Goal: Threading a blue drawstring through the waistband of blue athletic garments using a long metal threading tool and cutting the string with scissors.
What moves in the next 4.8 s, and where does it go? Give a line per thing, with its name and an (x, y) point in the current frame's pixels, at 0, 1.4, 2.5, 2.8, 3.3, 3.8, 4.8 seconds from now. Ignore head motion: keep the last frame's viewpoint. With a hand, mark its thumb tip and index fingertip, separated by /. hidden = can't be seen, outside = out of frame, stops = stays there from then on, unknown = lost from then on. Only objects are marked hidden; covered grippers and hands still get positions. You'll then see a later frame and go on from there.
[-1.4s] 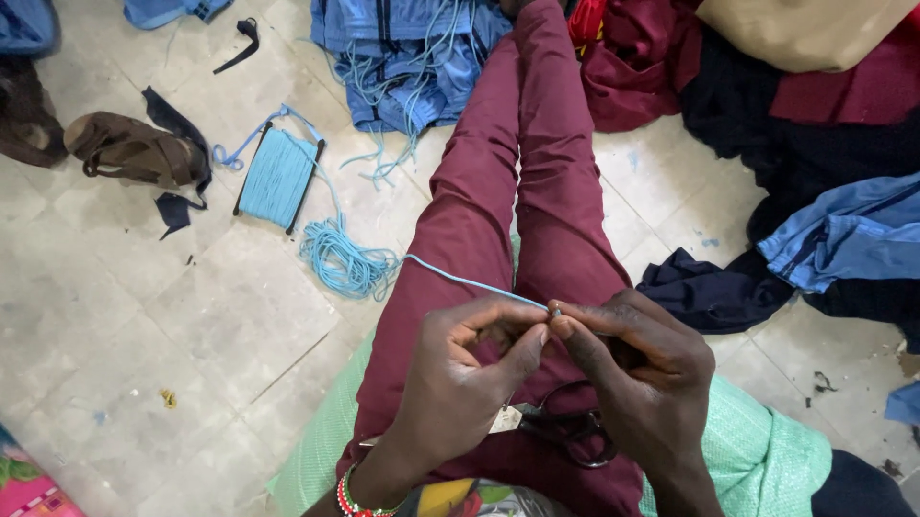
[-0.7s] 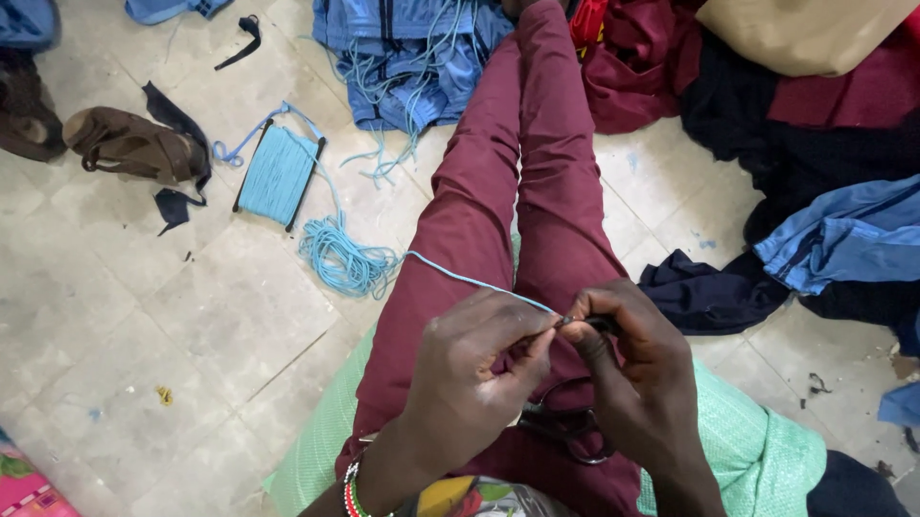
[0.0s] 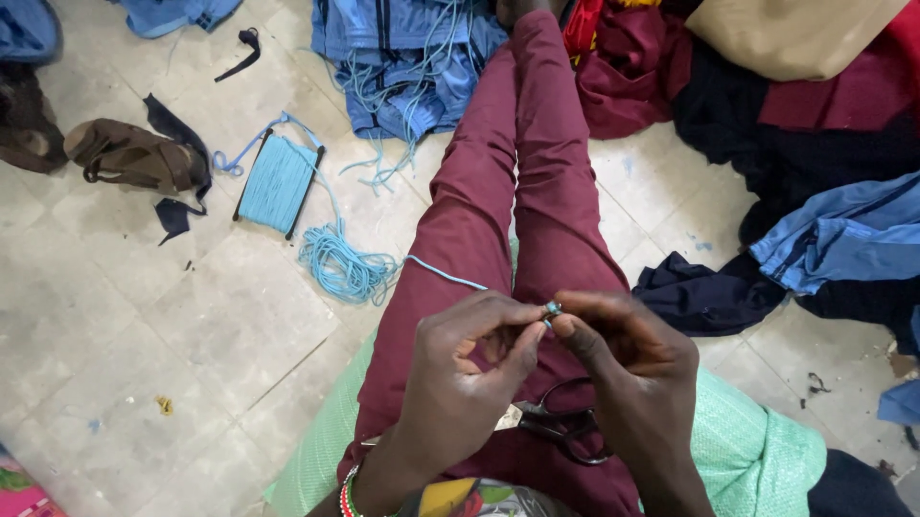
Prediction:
long metal threading tool: (552, 309) (523, 329) hidden hidden hidden outside (703, 55)
light blue drawstring cord: (460, 280) (576, 317) (569, 309) (556, 372) (571, 407) (659, 294) (539, 305)
blue athletic garment with navy stripes: (845, 233) (845, 233) (845, 233) (845, 233) outside outside (525, 173)
left hand: (545, 330)/(550, 320) (547, 327)/(552, 324) (599, 324)/(590, 267) (576, 354)/(572, 327) (599, 332)/(566, 325) (708, 214)/(723, 148) (481, 164)/(509, 160)
right hand: (558, 326)/(560, 305) (663, 313)/(679, 288) (792, 267)/(772, 303) (890, 267)/(886, 267) (869, 252)/(894, 257) (898, 155)/(904, 177) (581, 144)/(625, 127)

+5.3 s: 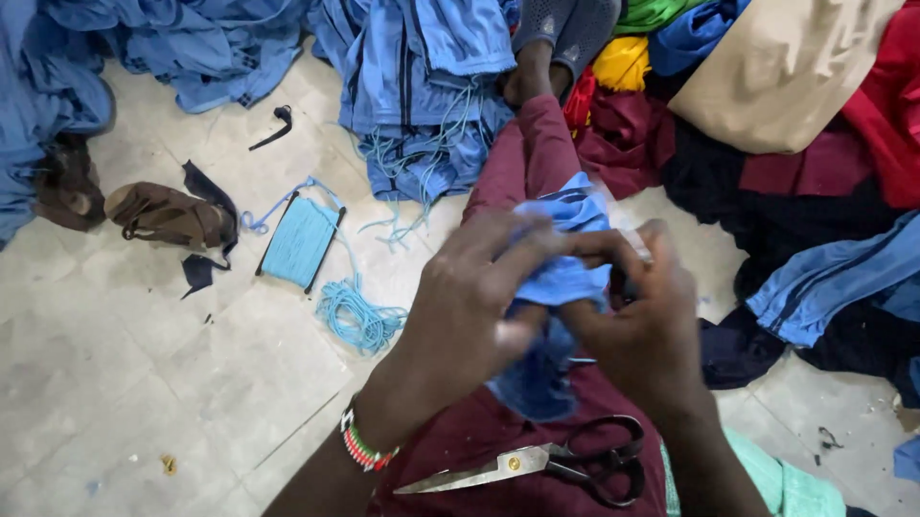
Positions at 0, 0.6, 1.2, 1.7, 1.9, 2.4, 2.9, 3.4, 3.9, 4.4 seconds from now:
long metal threading tool: (627, 233) (613, 244) (689, 231) (652, 274) (609, 298) (634, 261) (631, 347) (606, 349) (613, 348) (617, 358)
light blue drawstring cord: (582, 360) (378, 322) (361, 328) (357, 338) (365, 342) (438, 328) (446, 334) (442, 332) (446, 328) (453, 330)
blue athletic garment with navy stripes: (555, 287) (561, 289) (563, 326) (560, 319) (569, 326) (572, 322) (579, 321) stops
left hand: (542, 300)/(555, 224) (548, 376)/(551, 296) (519, 388)/(540, 317) (499, 327)/(511, 302) (521, 351)/(540, 312) (534, 374)/(569, 358) (558, 376)/(580, 348) (559, 378)/(576, 345) (561, 382)/(579, 348) (562, 386)/(583, 348)
right hand: (567, 278)/(583, 252) (615, 318)/(639, 304) (665, 309)/(717, 286) (597, 359)/(597, 290) (583, 351)/(627, 339) (615, 302)/(643, 307) (709, 331)/(715, 402) (673, 339)/(690, 409) (674, 342)/(687, 413) (681, 358)/(704, 422)

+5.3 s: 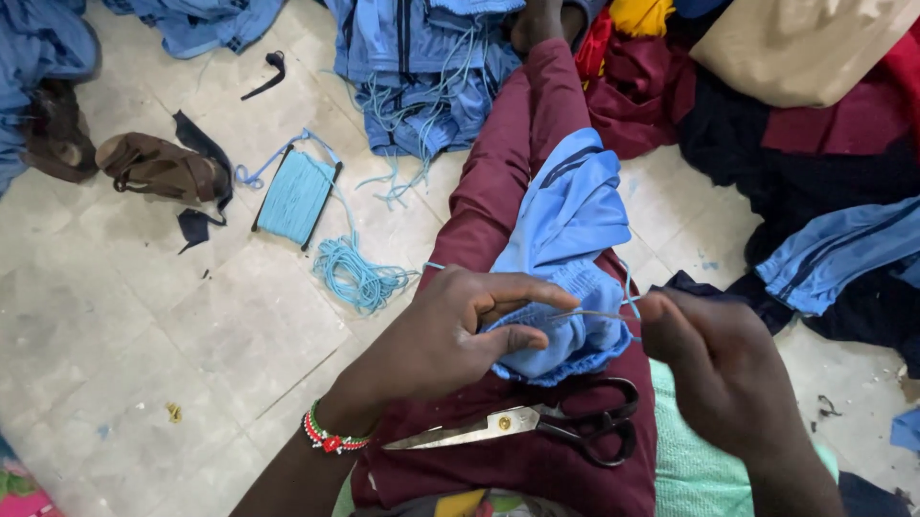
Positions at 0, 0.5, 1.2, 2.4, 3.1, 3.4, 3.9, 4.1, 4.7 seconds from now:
light blue drawstring cord: (434, 266) (447, 270) (337, 266) (337, 266) (432, 270) (454, 271) (714, 330) (628, 283) (413, 267)
blue athletic garment with navy stripes: (566, 258) (562, 254) (556, 263) (553, 263) (569, 264) (568, 245) (550, 273) (543, 276) (570, 277)
left hand: (555, 340)/(581, 308) (539, 353)/(583, 297) (451, 283)/(493, 259) (474, 301)/(504, 279) (534, 316)/(553, 302) (549, 320)/(543, 323) (489, 273)/(438, 319) (509, 269)/(515, 295) (489, 313)/(543, 276)
right hand: (644, 307)/(656, 366) (597, 311)/(620, 306) (623, 269)/(620, 277) (590, 273)/(597, 289) (586, 281)/(608, 288) (563, 285)/(562, 309) (685, 291)/(678, 319) (612, 313)/(612, 251) (599, 288)/(604, 283)

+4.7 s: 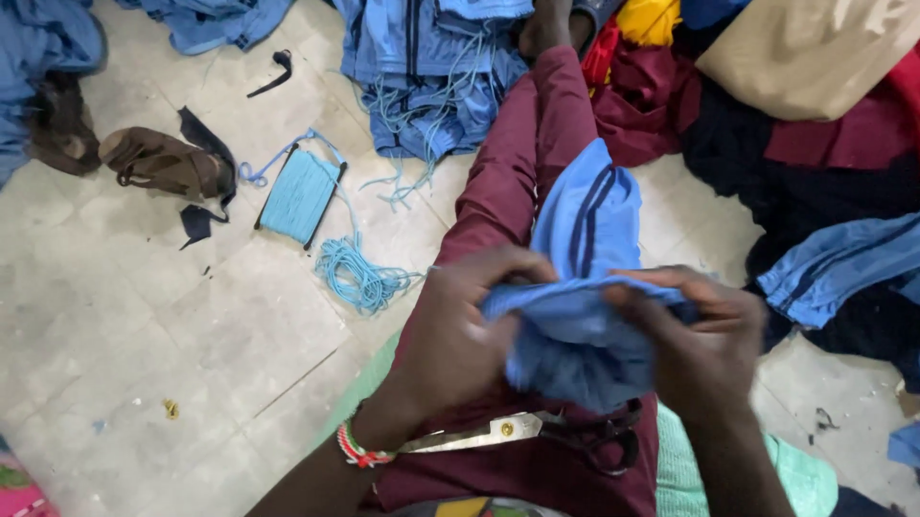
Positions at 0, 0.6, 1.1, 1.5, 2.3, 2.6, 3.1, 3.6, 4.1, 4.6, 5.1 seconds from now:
light blue drawstring cord: (428, 270) (461, 281) (475, 290) (466, 285) (476, 286) (474, 282) (481, 284) (649, 425) (645, 386) (588, 425) (585, 434)
blue athletic garment with navy stripes: (582, 284) (589, 299) (591, 303) (587, 303) (593, 306) (593, 315) (595, 297) (596, 297) (593, 297) (588, 303) (590, 308)
left hand: (501, 317)/(556, 283) (571, 329)/(563, 331) (572, 347)/(565, 350) (526, 352)/(557, 334) (571, 331)/(517, 371) (544, 322)/(507, 367) (527, 327)/(493, 374) (577, 318)/(572, 307) (492, 318)/(533, 283) (557, 342)/(551, 342) (558, 345)/(555, 341)
right hand: (610, 296)/(614, 291) (589, 335)/(592, 332) (588, 332)/(591, 315) (600, 320)/(612, 331) (671, 317)/(566, 343) (677, 327)/(680, 352) (678, 270)/(675, 247) (613, 314)/(633, 308) (647, 304)/(648, 307) (612, 335)/(609, 339) (606, 325)/(621, 343)

